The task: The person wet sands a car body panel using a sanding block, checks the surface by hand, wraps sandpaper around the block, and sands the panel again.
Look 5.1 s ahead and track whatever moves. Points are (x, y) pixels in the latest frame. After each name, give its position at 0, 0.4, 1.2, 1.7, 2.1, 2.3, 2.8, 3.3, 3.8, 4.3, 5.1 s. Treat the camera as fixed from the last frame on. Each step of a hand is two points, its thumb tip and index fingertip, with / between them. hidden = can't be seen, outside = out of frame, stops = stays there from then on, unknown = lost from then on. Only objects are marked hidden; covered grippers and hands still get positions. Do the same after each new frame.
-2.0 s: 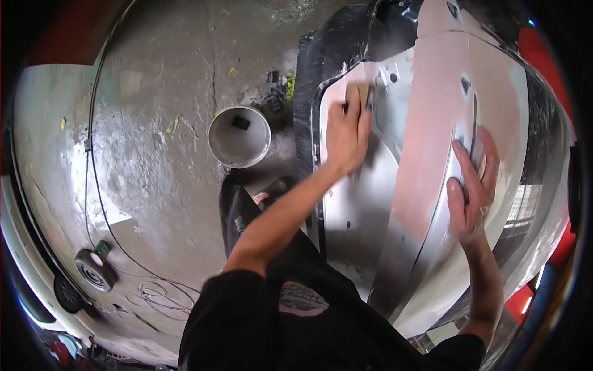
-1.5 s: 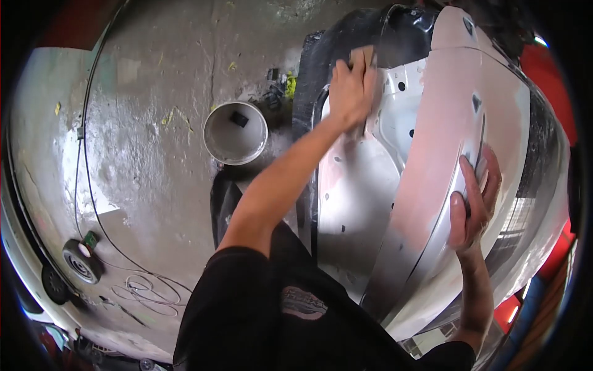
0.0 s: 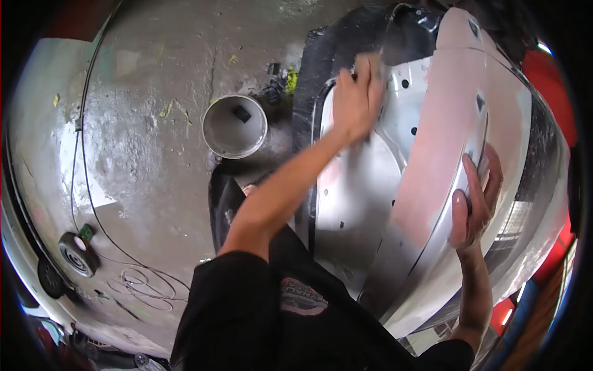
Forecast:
sanding block with sandpaper: (366, 93) (365, 122) (362, 109) (364, 87) (369, 103) (367, 70) (368, 103) (368, 93) (366, 92) (367, 118) (365, 77)
left hand: (377, 86)/(364, 59) (373, 120)/(365, 92) (373, 109)/(364, 82) (374, 81)/(362, 60) (380, 96)/(369, 73) (377, 59)/(365, 36) (378, 97)/(368, 71) (380, 82)/(367, 59) (376, 80)/(368, 58) (379, 108)/(368, 80) (376, 68)/(366, 46)

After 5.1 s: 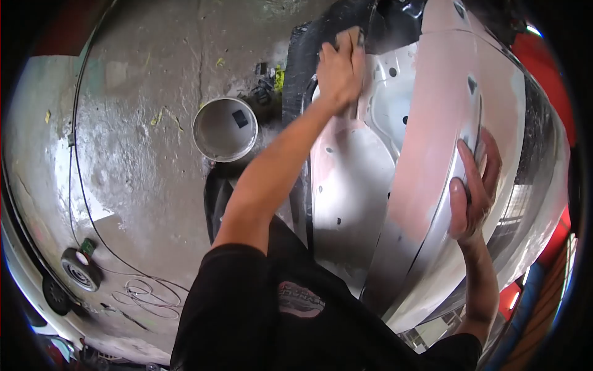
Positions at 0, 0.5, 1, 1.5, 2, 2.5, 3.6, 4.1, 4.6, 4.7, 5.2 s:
sanding block with sandpaper: (350, 69) (356, 94) (349, 68) (353, 81) (349, 70) (350, 64) (356, 102) (291, 75) (230, 180) (218, 180) (186, 175)
left hand: (361, 58)/(349, 37) (367, 79)/(353, 56) (362, 52)/(349, 34) (368, 64)/(354, 46) (366, 48)/(348, 34) (361, 47)/(346, 33) (364, 86)/(352, 62) (293, 51)/(280, 35) (223, 160)/(223, 153) (210, 159)/(211, 154) (173, 156)/(177, 154)
right hand: (463, 183)/(463, 142) (462, 187)/(462, 151) (456, 189)/(464, 152) (457, 191)/(466, 154) (460, 187)/(463, 150) (462, 189)/(463, 150) (463, 187)/(464, 149) (461, 181)/(464, 142) (340, 119)/(345, 80) (342, 86)/(348, 52) (334, 92)/(342, 57)

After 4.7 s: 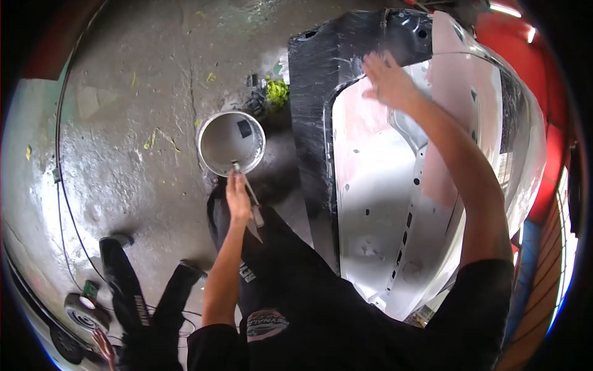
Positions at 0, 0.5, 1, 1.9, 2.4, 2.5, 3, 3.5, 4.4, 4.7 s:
sanding block with sandpaper: (247, 194) (210, 194) (213, 198) (270, 210) (228, 164) (222, 155) (230, 155) (273, 176) (373, 133) (376, 111)
left hand: (238, 174)/(234, 169) (195, 176)/(194, 174) (201, 176)/(208, 175) (271, 187)/(273, 186) (220, 147)/(223, 150) (219, 136)/(219, 144) (224, 140)/(234, 143) (256, 151)/(281, 151) (386, 116)/(372, 99) (390, 94)/(375, 78)
right hand: (366, 95)/(367, 64) (358, 101)/(362, 69) (347, 153)/(347, 130) (303, 201)/(303, 189) (245, 162)/(241, 162) (238, 150)/(237, 145) (250, 157)/(247, 152) (272, 145)/(276, 119) (477, 144)/(485, 125) (476, 142)/(484, 124)

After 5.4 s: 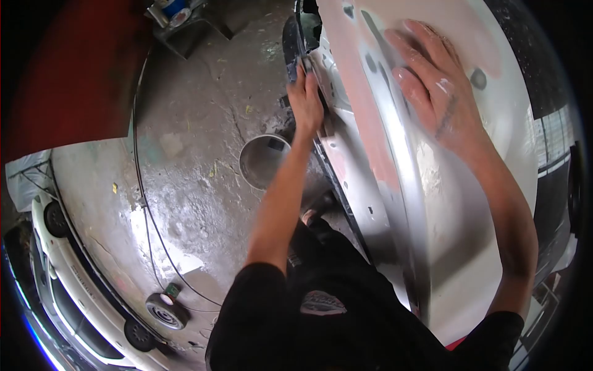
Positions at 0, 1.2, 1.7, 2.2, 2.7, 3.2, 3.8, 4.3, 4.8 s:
sanding block with sandpaper: (318, 96) (327, 115) (311, 86) (324, 110) (309, 80) (324, 105) (312, 83) (315, 91) (306, 70)
left hand: (309, 76)/(297, 64) (320, 91)/(307, 81) (307, 68)/(295, 60) (318, 89)/(308, 76) (304, 61)/(295, 50) (316, 83)/(302, 70) (306, 65)/(295, 58) (312, 71)/(298, 59) (303, 54)/(294, 51)

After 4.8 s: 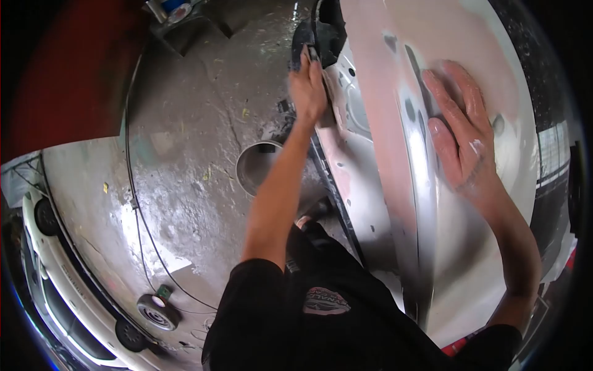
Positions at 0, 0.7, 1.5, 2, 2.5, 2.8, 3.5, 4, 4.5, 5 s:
sanding block with sandpaper: (320, 87) (319, 81) (327, 107) (319, 88) (324, 99) (318, 86) (315, 73) (329, 105) (320, 87) (322, 93)
left hand: (320, 71)/(308, 64) (315, 63)/(305, 53) (329, 95)/(314, 77) (319, 71)/(308, 59) (323, 82)/(310, 67) (320, 71)/(307, 58) (313, 52)/(304, 42) (332, 94)/(316, 80) (321, 72)/(310, 59) (322, 77)/(307, 62)

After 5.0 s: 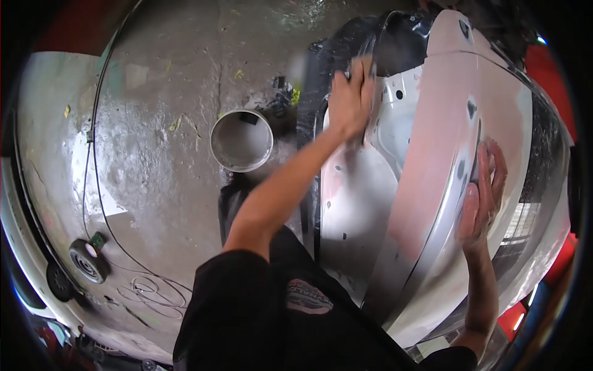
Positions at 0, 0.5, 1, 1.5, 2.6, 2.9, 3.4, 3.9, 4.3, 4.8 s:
sanding block with sandpaper: (360, 96) (367, 119) (359, 85) (361, 108) (360, 92) (359, 90) (360, 141) (359, 113) (359, 93) (360, 98)
left hand: (371, 84)/(359, 61) (374, 109)/(360, 81) (367, 75)/(359, 55) (372, 96)/(362, 73) (371, 84)/(360, 65) (369, 82)/(356, 60) (372, 135)/(360, 106) (371, 101)/(361, 79) (369, 86)/(359, 65) (371, 87)/(360, 65)

